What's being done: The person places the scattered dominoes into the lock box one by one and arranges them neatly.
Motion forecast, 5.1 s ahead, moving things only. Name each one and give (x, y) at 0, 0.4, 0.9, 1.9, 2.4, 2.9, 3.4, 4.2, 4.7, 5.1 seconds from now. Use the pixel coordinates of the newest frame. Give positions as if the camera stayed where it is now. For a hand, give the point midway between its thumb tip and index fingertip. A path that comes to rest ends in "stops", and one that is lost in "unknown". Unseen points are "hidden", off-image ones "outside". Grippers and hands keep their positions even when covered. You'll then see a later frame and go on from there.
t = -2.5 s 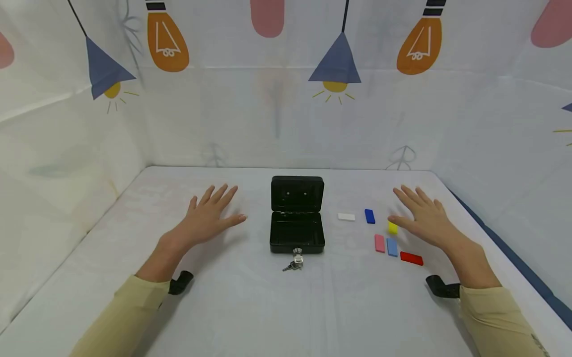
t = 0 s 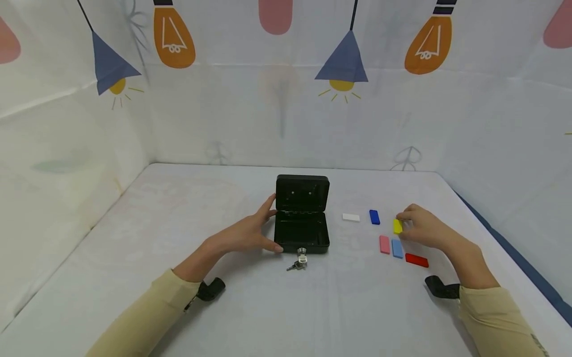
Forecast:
yellow domino: (398, 226) (397, 225) (393, 225) (370, 214) (357, 214) (340, 216) (321, 219) (299, 227) (292, 230) (288, 228)
right hand: (402, 231) (401, 229) (396, 228) (374, 218) (359, 217) (342, 220) (323, 221) (299, 231) (294, 234) (293, 234)

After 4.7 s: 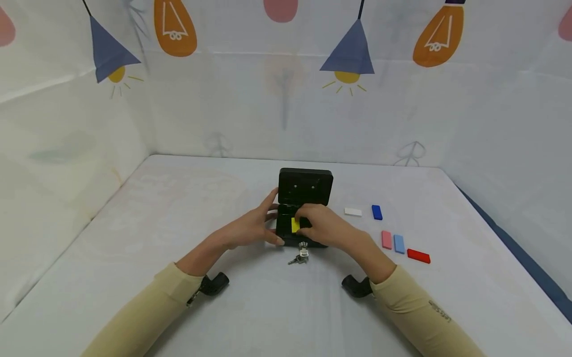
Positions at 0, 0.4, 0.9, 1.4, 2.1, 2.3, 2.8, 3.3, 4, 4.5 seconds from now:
yellow domino: (295, 225) (291, 223) (282, 221) stops
right hand: (296, 229) (295, 229) (290, 226) (290, 226) (298, 217) (306, 213) (322, 207) (341, 205) (355, 215) (353, 215)

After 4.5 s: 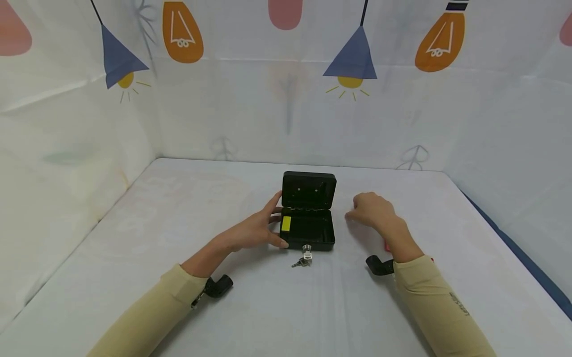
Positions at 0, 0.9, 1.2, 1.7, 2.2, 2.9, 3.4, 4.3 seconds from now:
white domino: hidden (350, 211) (346, 209) (333, 212) (322, 216) (305, 224) (302, 227) (296, 225)
right hand: (356, 217) (351, 215) (347, 214) (334, 216) (321, 220) (304, 227) stops

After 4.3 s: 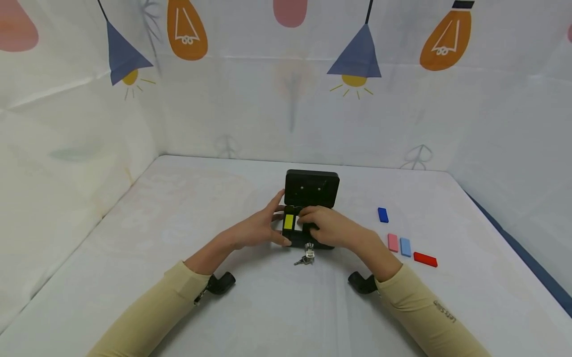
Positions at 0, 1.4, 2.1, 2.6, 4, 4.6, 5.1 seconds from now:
right hand: (304, 228) (304, 226) (312, 224) (327, 219) (382, 213) (386, 217) (385, 218)

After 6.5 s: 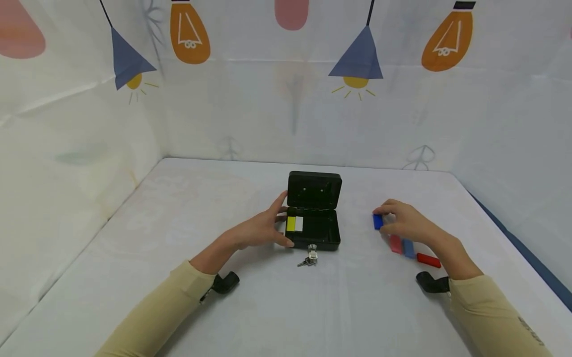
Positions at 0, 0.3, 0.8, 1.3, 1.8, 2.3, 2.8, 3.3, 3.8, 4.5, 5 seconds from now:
dark blue domino: (378, 221) (373, 220) (361, 216) (349, 215) (339, 219) (327, 219) (316, 221) (310, 224) (309, 229) stops
right hand: (380, 224) (375, 222) (364, 218) (350, 218) (341, 221) (326, 221) (315, 223) (310, 225) stops

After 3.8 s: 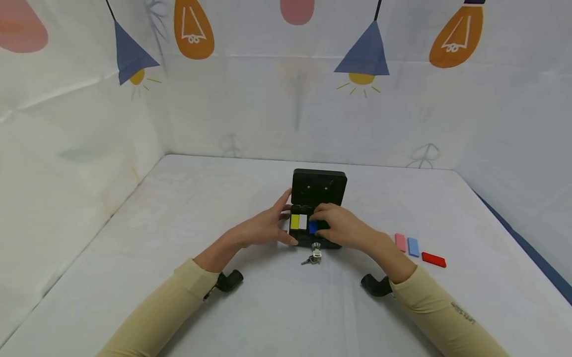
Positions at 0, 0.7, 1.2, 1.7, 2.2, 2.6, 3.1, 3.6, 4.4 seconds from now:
right hand: (314, 230) (313, 230) (314, 227) (313, 226) (327, 223) (341, 221) (368, 220) (389, 228) (399, 244)

